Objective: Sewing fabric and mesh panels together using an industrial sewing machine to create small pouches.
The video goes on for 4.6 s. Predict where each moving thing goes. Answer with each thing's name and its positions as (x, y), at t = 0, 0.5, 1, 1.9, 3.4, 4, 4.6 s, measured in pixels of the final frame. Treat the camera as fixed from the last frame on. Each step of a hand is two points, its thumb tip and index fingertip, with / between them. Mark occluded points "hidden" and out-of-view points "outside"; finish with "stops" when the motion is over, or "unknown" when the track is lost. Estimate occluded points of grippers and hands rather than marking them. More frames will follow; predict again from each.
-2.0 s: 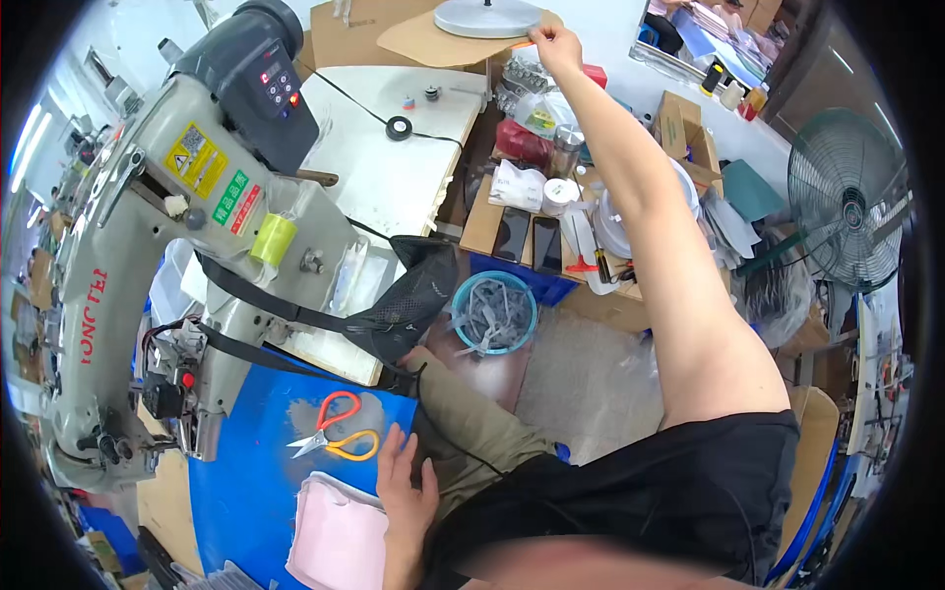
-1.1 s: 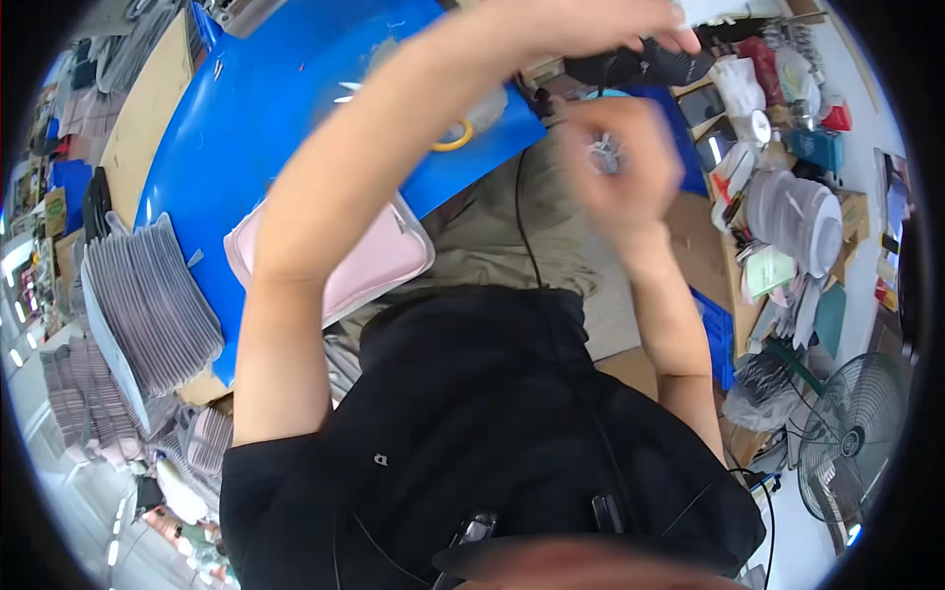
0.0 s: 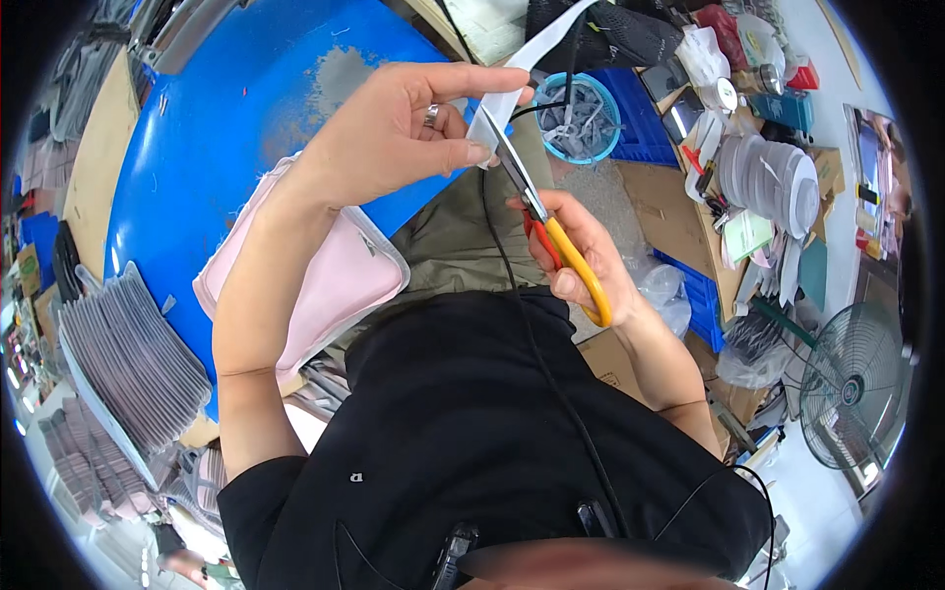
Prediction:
scissors with red and yellow handles: (543, 224) (493, 204) (417, 129) stops
light grey binding tape: (514, 77) (453, 56) (530, 71) (622, 4) outside outside outside
left hand: (475, 153)/(530, 79) (425, 152)/(467, 65) (507, 149)/(543, 67) outside outside outside outside
right hand: (543, 285)/(516, 201) (488, 232)/(505, 178) (517, 156)/(512, 132) (596, 8)/outside outside unknown

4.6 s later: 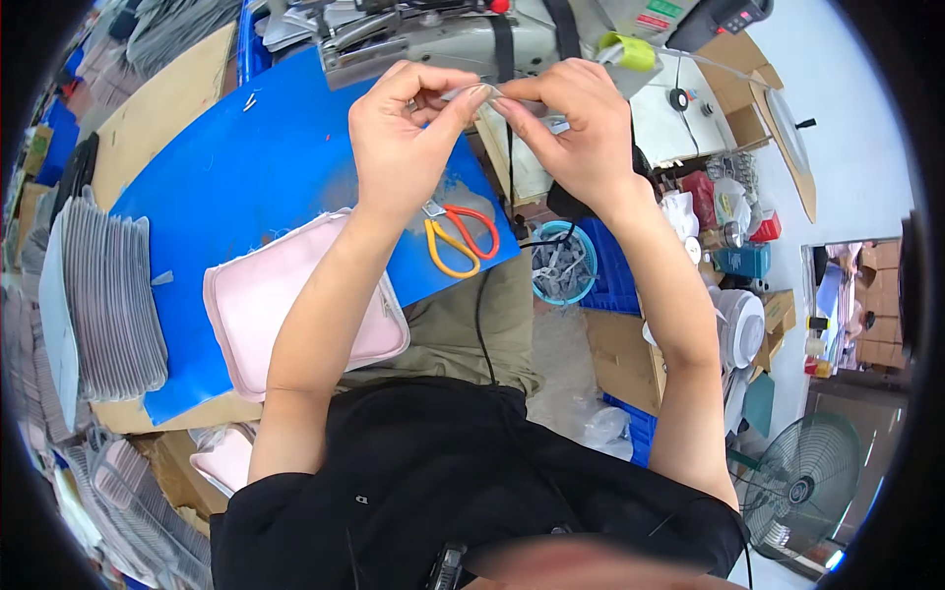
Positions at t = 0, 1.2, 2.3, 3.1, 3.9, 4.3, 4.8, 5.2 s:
scissors with red and yellow handles: (450, 229) (450, 229) (450, 229) (480, 166) (467, 130) (476, 125) (472, 129) (469, 134)
light grey binding tape: (495, 96) hidden hidden hidden hidden hidden hidden (599, 81)
left hand: (480, 96)/(473, 82) (369, 200)/(369, 197) (365, 204)/(364, 199) (341, 204)/(340, 186) (337, 207)/(341, 183) unknown
right hand: (504, 107)/(508, 96) (512, 13)/(520, 11) (512, 84)/(537, 50) (465, 188)/(474, 131) (457, 131)/(452, 85) (460, 131)/(454, 87) (460, 129)/(451, 87) (450, 132)/(440, 101)

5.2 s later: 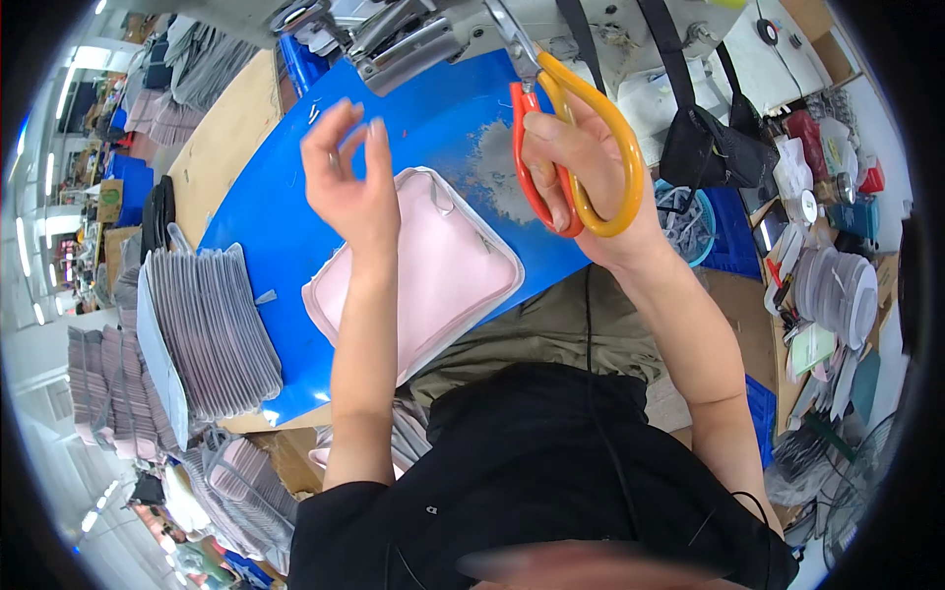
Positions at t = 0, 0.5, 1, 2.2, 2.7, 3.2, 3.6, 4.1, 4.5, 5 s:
scissors with red and yellow handles: (554, 118) (514, 156) (495, 143) (536, 213) (536, 213) (536, 213) (536, 213) (536, 213) (536, 213) (546, 200)
light grey binding tape: (694, 29) (688, 2) outside (350, 61) (380, 54) (393, 53) (381, 52) (380, 55) (359, 58) outside
left hand: (377, 127)/(351, 113) (389, 55)/(341, 65) (392, 54)/(351, 60) (358, 65)/(347, 62) (339, 65)/(339, 64) (342, 64)/(338, 69) (348, 63)/(343, 66) (356, 62)/(350, 64) (366, 71)/(343, 64) (378, 66)/(372, 64)
right hand: (529, 124)/(509, 83) (495, 176)/(469, 111) (473, 160)/(460, 155) (579, 54)/(579, 6) outside outside outside outside (547, 161)/(551, 111) (559, 249)/(544, 170)

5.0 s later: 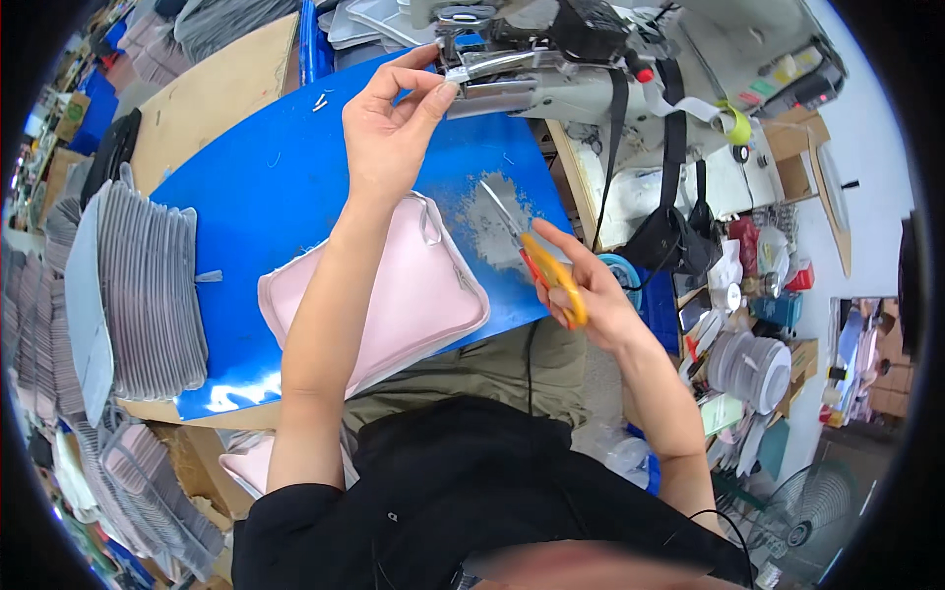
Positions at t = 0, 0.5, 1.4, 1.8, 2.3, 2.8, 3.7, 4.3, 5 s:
scissors with red and yellow handles: (534, 254) (532, 194) (526, 247) (521, 274) stops
pink pouch piece with grey edging: (387, 295) (387, 295) (387, 295) (387, 295) (387, 295) (347, 270) (345, 257) (385, 270) (378, 207)
blue-grey fabric panel: (89, 302) (89, 302) (88, 321) (289, 310) (388, 328) (372, 348) (364, 338) (381, 352) (370, 327)
left hand: (452, 90)/(445, 84) (441, 79)/(443, 75) (119, 355)/(91, 329) (312, 433)/(320, 398) (293, 298)/(265, 231) (293, 332)/(294, 341) (277, 296)/(271, 296) (294, 301)/(285, 304) (299, 170)/(281, 167)
right hand: (541, 297)/(536, 227) (540, 199)/(502, 152) (541, 262)/(544, 224) (454, 279)/(421, 255) (448, 340)/(430, 307) (382, 292)/(416, 278) (402, 282)/(428, 264) (453, 304)/(490, 293) (478, 294)/(476, 278)

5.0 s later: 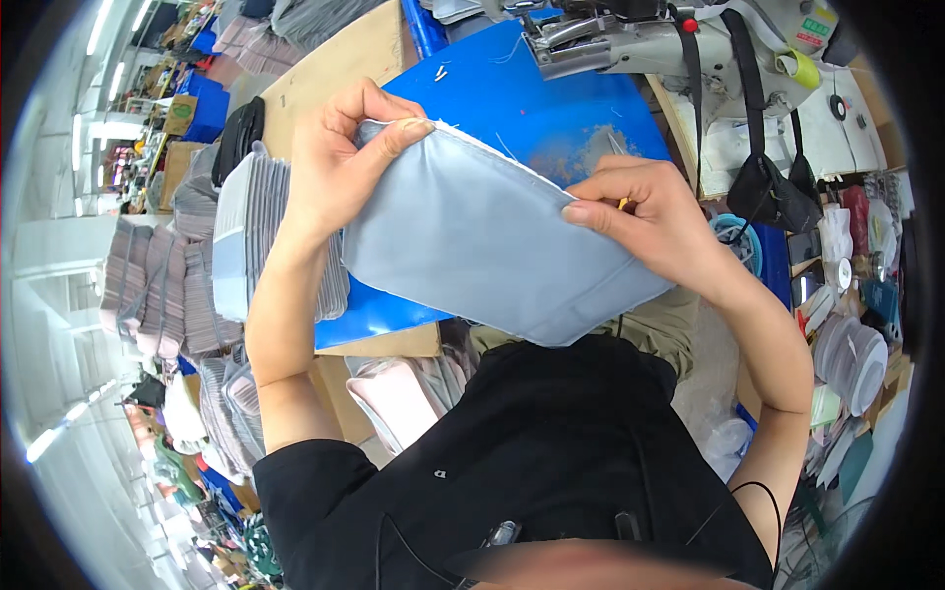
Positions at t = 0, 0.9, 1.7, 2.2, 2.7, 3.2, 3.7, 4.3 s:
pink pouch piece with grey edging: (495, 153) (508, 139) hidden hidden hidden (555, 158) (528, 147) (543, 142)
blue-grey fabric panel: (487, 243) (502, 181) (502, 176) (501, 139) (497, 121) (512, 79) (519, 71) (486, 59)
left hand: (425, 127)/(412, 126) (462, 82)/(451, 77) (473, 60)/(465, 60) outside outside (547, 140)/(533, 117) (533, 120)/(530, 113) (543, 99)/(551, 91)
right hand: (571, 216)/(573, 206) (575, 178)/(572, 173) (565, 165)/(564, 168) (549, 73)/(539, 83) (550, 76)/(543, 79) (555, 91)/(553, 83) (559, 118)/(555, 102) (554, 92)/(545, 90)

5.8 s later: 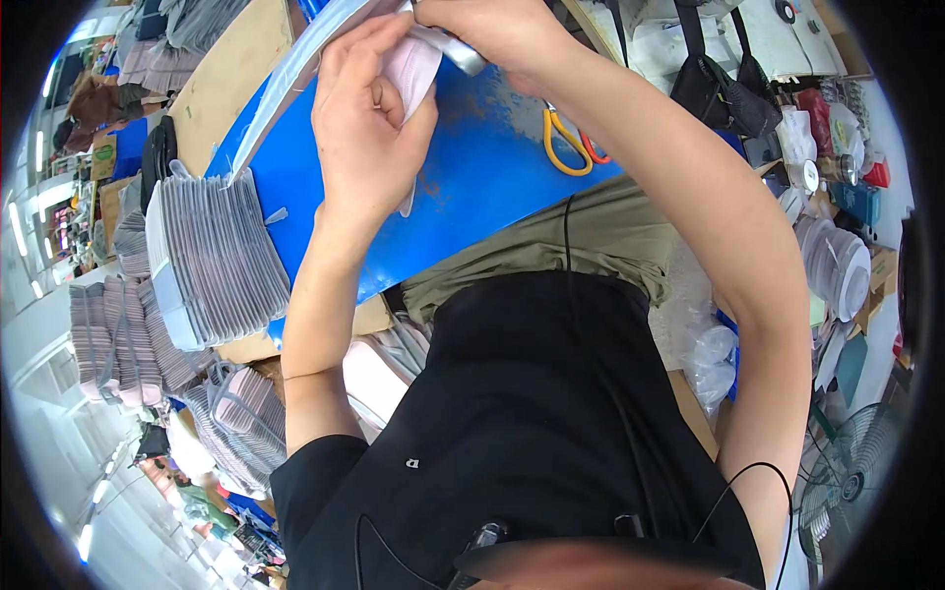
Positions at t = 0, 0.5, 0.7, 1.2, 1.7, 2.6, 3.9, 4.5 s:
pink pouch piece with grey edging: (413, 81) (408, 86) (408, 63) (374, 184) (393, 107) (385, 113) (460, 116) (460, 69)
blue-grey fabric panel: (303, 66) (322, 57) (327, 51) (295, 69) (360, 23) (334, 15) (304, 78) (370, 62)
left hand: (425, 80)/(426, 40) (314, 24)/(328, 11) (390, 97)/(350, 56) (400, 86)/(426, 52) (348, 63)/outside (301, 56)/outside (404, 41)/(406, 7) (456, 150)/(444, 71)
right hand: (412, 5)/(408, 8) (424, 14)/(415, 18) (423, 16)/(413, 21) (415, 20)/(426, 24) (419, 34)/(403, 19) (414, 27)/(404, 15) (417, 22)/(409, 9) (475, 89)/(458, 54)

